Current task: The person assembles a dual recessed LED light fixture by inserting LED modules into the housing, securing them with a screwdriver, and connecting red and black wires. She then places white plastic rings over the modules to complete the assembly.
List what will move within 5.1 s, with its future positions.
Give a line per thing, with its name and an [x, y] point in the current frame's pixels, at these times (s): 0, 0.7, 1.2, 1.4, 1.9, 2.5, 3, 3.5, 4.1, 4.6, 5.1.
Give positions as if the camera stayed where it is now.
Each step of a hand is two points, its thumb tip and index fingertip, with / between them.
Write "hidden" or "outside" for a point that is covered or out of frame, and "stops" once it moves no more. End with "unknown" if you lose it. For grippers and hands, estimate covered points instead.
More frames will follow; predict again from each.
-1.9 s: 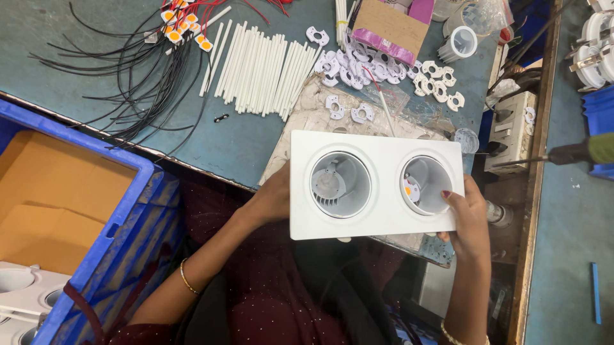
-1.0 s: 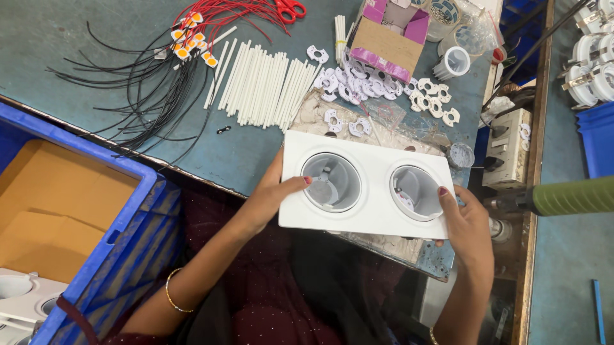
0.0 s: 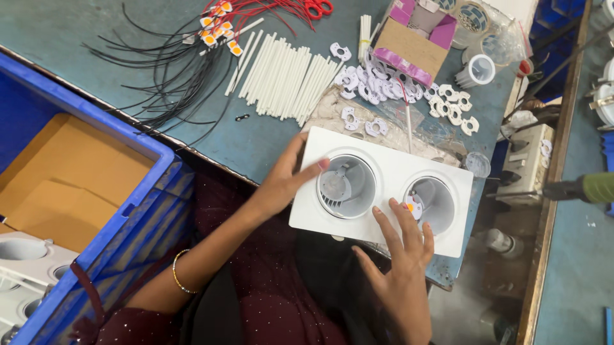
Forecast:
LED chip with red and black wires: hidden hidden hidden [400, 271] [410, 310] [409, 288] [410, 287] [408, 289] [405, 293] [415, 277] [454, 256]
small paste spatula: hidden hidden hidden hidden hidden hidden hidden hidden [510, 171] [509, 208] [506, 270]
left hand: [324, 159]/[322, 131] [233, 51]/[225, 44] [278, 166]/[278, 165] [363, 254]/[363, 247] [401, 306]/[394, 305] [399, 284]/[393, 285] [401, 283]/[393, 283] [399, 286]/[391, 284] [395, 287]/[388, 286] [405, 275]/[397, 274] [433, 256]/[433, 256]
right hand: [356, 250]/[381, 210] [437, 262]/[466, 240] [433, 276]/[475, 262] [394, 280]/[416, 257] [577, 250]/[569, 245] [520, 165]/[517, 161] [514, 160]/[511, 156] [516, 166]/[508, 159] [527, 172]/[519, 170] [543, 199]/[540, 193] [535, 301]/[536, 290]

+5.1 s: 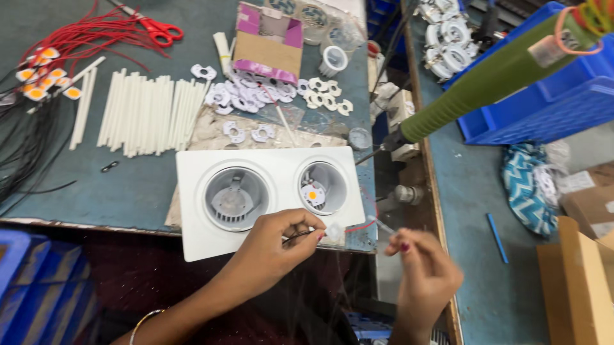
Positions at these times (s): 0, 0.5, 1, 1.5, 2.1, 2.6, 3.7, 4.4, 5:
LED chip with red and black wires: [335, 232] [328, 225] [324, 224] [327, 224] [323, 238] [272, 245] [219, 213] [207, 217] [199, 215]
small paste spatula: [383, 226] [337, 233] [327, 236] [337, 239] hidden hidden hidden hidden hidden
left hand: [318, 238]/[320, 239] [315, 233]/[315, 232] [310, 227]/[313, 230] [312, 221]/[313, 231] [306, 236]/[309, 242] [257, 246]/[263, 249] [179, 213]/[175, 205] [175, 220]/[168, 207] [173, 213]/[165, 196]
right hand: [407, 242]/[406, 233] [345, 253]/[350, 247] [336, 259]/[335, 249] [355, 258]/[354, 250] [406, 154]/[405, 149] [454, 164]/[453, 148] [261, 218]/[228, 213] [258, 114]/[254, 114] [255, 117]/[263, 110]

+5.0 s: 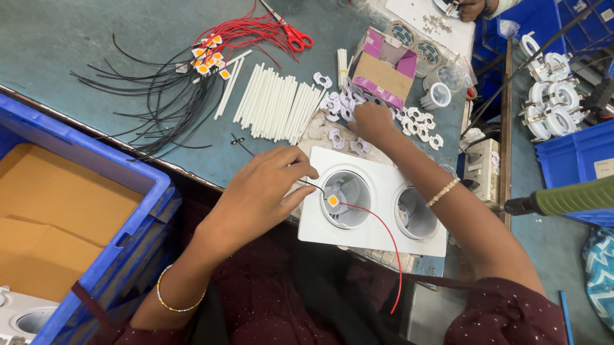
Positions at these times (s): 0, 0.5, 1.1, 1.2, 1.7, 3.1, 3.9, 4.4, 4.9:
white plastic retaining ring: hidden hidden [339, 199] [346, 200] [348, 211] [343, 208] stops
left hand: [313, 193]/[310, 177] [313, 187]/[313, 167] [335, 193]/[332, 180] [335, 198]/[334, 184] [338, 199]/[336, 195] [326, 207]/[335, 200] [326, 213]/[332, 196] stops
right hand: [351, 124]/[360, 120] [383, 105]/[387, 108] [350, 192]/[338, 187] [355, 189]/[350, 181] [469, 242]/[462, 233] [422, 200]/[414, 194] [404, 188]/[399, 183] [415, 206]/[411, 200] [413, 196]/[410, 190]

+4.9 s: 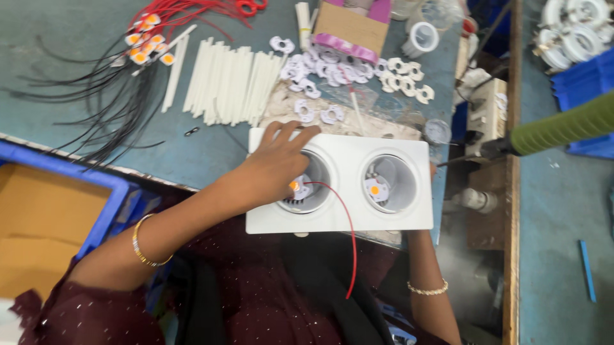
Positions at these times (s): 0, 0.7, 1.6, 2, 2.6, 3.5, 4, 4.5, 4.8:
green electric screwdriver: [556, 130] [556, 130] [556, 130] [606, 100] [561, 242] [416, 124] [402, 119] [394, 118] [395, 103]
left hand: [287, 193]/[291, 175] [287, 192]/[293, 175] [289, 191]/[289, 176] [289, 193]/[289, 175] [289, 193]/[293, 176] [296, 183]/[297, 174] stops
right hand: [395, 161]/[393, 154] [429, 173]/[429, 171] [442, 193]/[456, 165] outside/[591, 92] outside [555, 169]/[422, 135] [530, 152]/[404, 134] [499, 172]/[383, 132] [499, 141]/[380, 131]

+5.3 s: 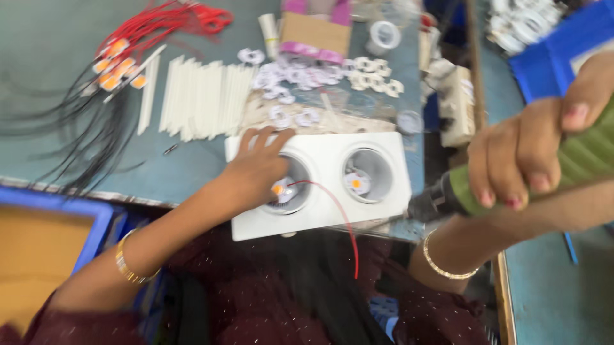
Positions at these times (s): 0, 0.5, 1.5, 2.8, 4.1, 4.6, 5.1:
green electric screwdriver: [537, 163] [574, 226] [465, 65] [454, 93] [538, 111] [475, 109] [454, 91]
left hand: [274, 199]/[277, 179] [283, 198]/[288, 174] [247, 144]/[266, 145] [269, 122]/[288, 127] [408, 121]/[450, 126] [375, 176]/[402, 194] [397, 153]/[404, 177]
right hand: outside/[525, 138] outside/[526, 230] [515, 87]/[467, 67] [515, 99]/[463, 82] outside/[552, 125] [607, 176]/[547, 140] [548, 150]/[502, 143]

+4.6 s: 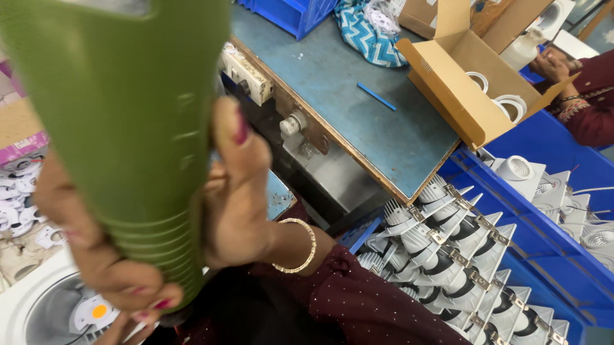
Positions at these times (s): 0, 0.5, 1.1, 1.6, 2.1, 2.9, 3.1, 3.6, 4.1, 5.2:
green electric screwdriver: [134, 134] [84, 139] [80, 156] [225, 109] [237, 142] [213, 153] [204, 152] [152, 135] [108, 148] [58, 172]
left hand: [113, 278]/[121, 295] [100, 243]/[124, 264] [91, 252]/[105, 273] [184, 315]/[166, 288] [142, 314]/[139, 302] [142, 319]/[141, 306] [136, 316]/[135, 302] [121, 315]/[56, 298] [190, 322]/[116, 301] [196, 325]/[116, 309]
right hand: [245, 129]/[179, 136] [194, 141]/[147, 171] [197, 124]/[125, 171] [289, 72]/[195, 127] [251, 88]/[260, 120] [242, 79]/[193, 96] [255, 83]/[174, 95] [220, 74]/[133, 108] [199, 121]/[106, 160] [140, 160]/[63, 218]

